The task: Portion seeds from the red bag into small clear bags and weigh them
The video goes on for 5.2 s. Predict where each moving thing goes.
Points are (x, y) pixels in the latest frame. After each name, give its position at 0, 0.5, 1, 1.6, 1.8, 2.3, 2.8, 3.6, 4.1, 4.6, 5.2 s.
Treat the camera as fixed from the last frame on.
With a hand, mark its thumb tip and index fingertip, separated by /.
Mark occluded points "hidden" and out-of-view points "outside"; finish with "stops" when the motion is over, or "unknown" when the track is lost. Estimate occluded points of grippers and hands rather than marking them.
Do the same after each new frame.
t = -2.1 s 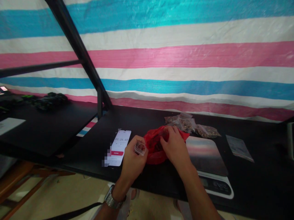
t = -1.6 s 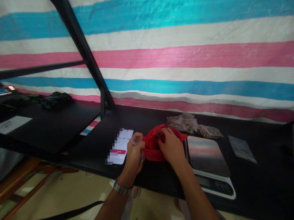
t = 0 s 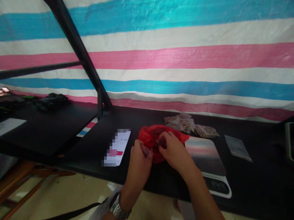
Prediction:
small clear zip bag of seeds: (147, 152) (142, 146) (138, 146) (138, 146) (137, 145) (139, 146) (135, 144) (149, 146) (151, 145) (151, 143) (153, 158)
small clear plastic measuring cup: (161, 142) (157, 143) (157, 144) (159, 142) (161, 141) (159, 141) (159, 133) (154, 139) (153, 137) (152, 133) (163, 138)
red plastic bag: (157, 141) (154, 138) (153, 139) (154, 139) (153, 139) (156, 140) (153, 139) (151, 134) stops
left hand: (149, 149)/(146, 146) (145, 144)/(141, 141) (145, 143)/(139, 140) (147, 142)/(139, 141) (146, 140)/(138, 140) (144, 143)/(140, 143) (142, 139)/(135, 138) (155, 144)/(147, 136) (158, 145)/(151, 135) (157, 143)/(154, 132) (160, 152)/(156, 147)
right hand: (162, 147)/(159, 143) (158, 147)/(154, 141) (155, 147)/(153, 143) (156, 144)/(155, 142) (157, 142)/(157, 141) (155, 142)/(155, 140) (161, 135)/(162, 133) (159, 145)/(152, 140) (160, 144)/(150, 137) (160, 138)/(154, 129) (167, 139)/(161, 137)

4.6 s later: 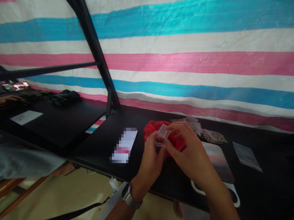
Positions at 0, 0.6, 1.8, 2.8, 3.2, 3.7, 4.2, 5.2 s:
small clear zip bag of seeds: (159, 144) (160, 158) (137, 150) (133, 152) (150, 165) (151, 157) (147, 149) (146, 156)
small clear plastic measuring cup: (162, 133) (170, 139) (169, 141) (175, 141) (173, 145) (166, 144) (168, 146) (172, 141)
left hand: (165, 144)/(162, 133) (167, 153)/(163, 148) (132, 134)/(144, 133) (127, 133)/(136, 130) (156, 146)/(160, 153) (155, 140)/(159, 144) (148, 134)/(154, 136) (155, 149)/(152, 148)
right hand: (169, 139)/(164, 130) (174, 141)/(168, 139) (168, 143)/(167, 140) (177, 143)/(174, 140) (176, 149)/(171, 145) (168, 146)/(164, 144) (169, 150)/(166, 146) (174, 145)/(171, 140)

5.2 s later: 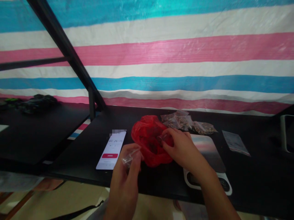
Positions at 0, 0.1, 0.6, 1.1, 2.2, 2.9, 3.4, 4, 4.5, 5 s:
small clear zip bag of seeds: (131, 161) (141, 168) (133, 155) (132, 151) (137, 151) (143, 162) (148, 170) (143, 166) (140, 158) (141, 146)
small clear plastic measuring cup: (163, 139) (163, 140) (158, 141) (157, 141) (165, 138) (165, 135) (160, 140) (156, 143) (157, 140) (157, 132)
red plastic bag: (150, 140) (150, 139) (149, 138) (149, 137) (155, 137) (156, 136) (150, 136) (147, 137) (150, 135) (165, 130)
left hand: (141, 151)/(139, 150) (151, 160)/(152, 163) (135, 138)/(137, 138) (131, 137)/(136, 135) (137, 136)/(138, 134) unknown
right hand: (164, 142)/(162, 138) (164, 143)/(160, 138) (158, 145)/(155, 140) (155, 144)/(153, 139) (162, 139)/(161, 137) (166, 137)/(163, 134) (163, 142)/(158, 139) (158, 146)/(153, 142) (154, 145)/(152, 139) (161, 133)/(160, 128)

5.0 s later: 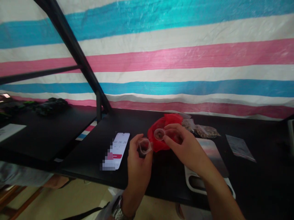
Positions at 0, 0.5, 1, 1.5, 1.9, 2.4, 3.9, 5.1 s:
small clear zip bag of seeds: (144, 147) (145, 148) (152, 155) (144, 148) (144, 150) (158, 157) (149, 150) (152, 151)
small clear plastic measuring cup: (159, 134) (148, 140) (171, 133) (162, 147) (170, 140) (181, 140) (151, 141) hidden
red plastic bag: (164, 131) (164, 131) (164, 131) (160, 140) (161, 139) (166, 140) (163, 139) (163, 139)
left hand: (150, 143)/(143, 136) (150, 145)/(146, 135) (157, 148)/(150, 140) (151, 146)/(146, 138) (148, 147)/(148, 143) (156, 154)/(161, 148) (152, 149)/(150, 141) (146, 155)/(149, 142)
right hand: (163, 135)/(162, 130) (156, 145)/(145, 134) (173, 138)/(169, 133) (166, 152)/(159, 149) (170, 142)/(167, 139) (181, 141)/(175, 137) (157, 148)/(149, 138) (156, 155)/(151, 151)

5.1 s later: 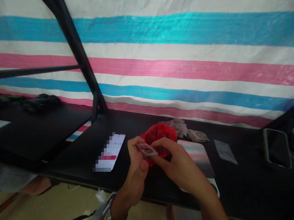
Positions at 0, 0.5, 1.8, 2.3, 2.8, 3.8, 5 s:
small clear zip bag of seeds: (147, 152) (197, 157) (200, 160) stops
left hand: (143, 154)/(145, 144) (155, 151)/(151, 143) unknown
right hand: (151, 156)/(147, 152) (198, 147)/(195, 148) (222, 134)/(218, 135) (216, 135)/(211, 137) (217, 138)/(211, 143) (207, 138)/(202, 149) (218, 134)/(210, 139)

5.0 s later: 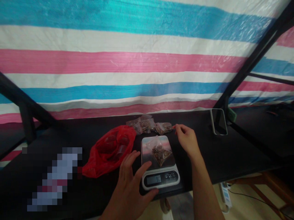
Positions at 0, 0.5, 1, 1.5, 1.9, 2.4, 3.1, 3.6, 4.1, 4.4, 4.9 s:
small clear zip bag of seeds: (160, 153) (160, 153) (160, 153) (160, 152) (134, 156) (112, 159) (105, 159) (96, 162) (91, 163) (93, 163) (96, 164)
left hand: (147, 182)/(149, 164) (145, 179)/(142, 162) (139, 174)/(140, 163) (140, 168)/(140, 159) (129, 157)/(123, 150) (106, 151)/(107, 151) (104, 152)/(111, 150) (93, 154)/(104, 152) (89, 156)/(99, 154) (92, 155)/(101, 153) (100, 156)/(106, 157)
right hand: (175, 124)/(172, 129) (175, 124)/(171, 128) (178, 123)/(174, 127) (156, 136)/(152, 133) (135, 143)/(138, 138) (123, 148)/(125, 138) (115, 150)/(112, 142) (107, 150)/(109, 143) (101, 152)/(102, 141) (104, 152)/(103, 141) (103, 155)/(106, 145)

